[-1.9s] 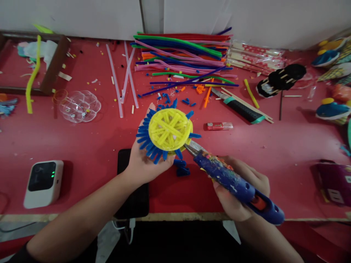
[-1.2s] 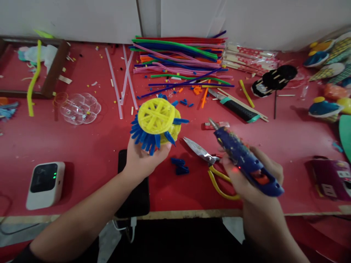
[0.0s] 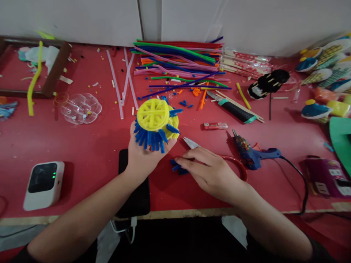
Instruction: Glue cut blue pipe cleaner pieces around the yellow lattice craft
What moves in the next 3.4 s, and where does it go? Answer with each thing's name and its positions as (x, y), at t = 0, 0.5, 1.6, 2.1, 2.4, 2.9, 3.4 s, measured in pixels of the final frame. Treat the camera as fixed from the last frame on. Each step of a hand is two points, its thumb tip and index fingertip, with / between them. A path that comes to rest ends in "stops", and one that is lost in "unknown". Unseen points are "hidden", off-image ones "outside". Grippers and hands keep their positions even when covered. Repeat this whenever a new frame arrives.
yellow lattice craft with blue fringe: (154, 120) (168, 129) (174, 136) (172, 133) (170, 132) (168, 129) (176, 134)
short blue pipe cleaner piece: (175, 163) (190, 149) (186, 153) (184, 151) (183, 149) (181, 147) hidden
short blue pipe cleaner piece: hidden hidden hidden (178, 162) (176, 163) (198, 159) (191, 152)
left hand: (177, 141)/(154, 124) (179, 152)/(155, 124) (185, 159)/(161, 129) unknown
right hand: (187, 163)/(175, 164) (196, 159)/(194, 159) (192, 161)/(185, 160) (182, 164)/(178, 162) (182, 161)/(177, 164) (202, 157)/(195, 155) (199, 157)/(192, 157)

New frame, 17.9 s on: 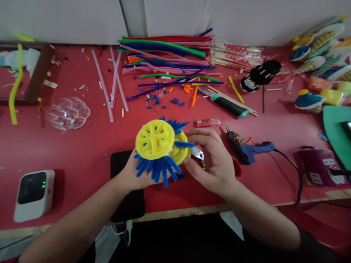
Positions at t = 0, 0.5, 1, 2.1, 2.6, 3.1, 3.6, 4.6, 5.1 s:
yellow lattice craft with blue fringe: (157, 144) (160, 130) (156, 120) stops
scissors with yellow and red handles: (200, 156) (200, 156) (196, 154) (203, 149) (201, 144) (205, 147) (231, 159) stops
short blue pipe cleaner piece: (176, 179) (176, 179) (176, 179) (176, 179) (176, 179) (176, 179) (176, 179) (192, 154) (184, 155)
long blue pipe cleaner: hidden hidden hidden hidden hidden outside (200, 176) (163, 193) (168, 203)
right hand: (183, 159)/(184, 144) (186, 152)/(185, 146) (195, 156)/(193, 152) (202, 148)/(195, 146) (198, 144)/(192, 143) (205, 145)/(198, 144) (246, 165)/(223, 164) (190, 161)/(190, 164) (184, 163)/(185, 158)

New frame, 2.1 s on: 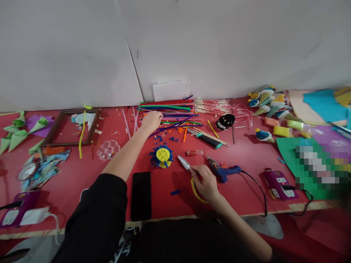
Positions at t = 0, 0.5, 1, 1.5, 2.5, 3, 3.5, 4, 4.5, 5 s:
short blue pipe cleaner piece: (175, 192) (175, 192) (175, 192) (175, 192) (185, 175) (181, 176) (189, 178) (182, 183) (179, 182) (178, 182)
long blue pipe cleaner: hidden hidden (177, 94) (187, 187) (169, 199) (172, 204) (175, 202) (177, 208) (180, 211) (179, 212)
right hand: (193, 171)/(188, 169) (190, 168)/(186, 168) (194, 169)/(190, 168) (204, 180)/(199, 180) (183, 179)/(184, 181) (180, 180)/(181, 178) (185, 182)/(185, 181) (180, 189)/(182, 188) (179, 195)/(182, 193) (177, 197)/(187, 194)

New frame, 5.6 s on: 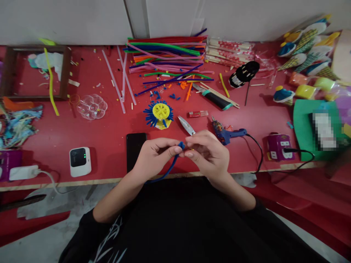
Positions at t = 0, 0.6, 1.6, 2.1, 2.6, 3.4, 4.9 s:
long blue pipe cleaner: (169, 169) (168, 172) (148, 120) (189, 136) (233, 89) (161, 87) (173, 109)
left hand: (185, 148)/(185, 148) (181, 149)/(181, 155) (120, 83)/(126, 86) (159, 114)/(159, 111) (158, 128)/(161, 125) (174, 141)/(168, 141) (181, 147)/(179, 150)
right hand: (184, 153)/(183, 142) (180, 150)/(171, 147) (151, 91)/(147, 99) (158, 117)/(159, 118) (178, 127)/(172, 137) (172, 150)/(165, 131) (176, 151)/(170, 143)

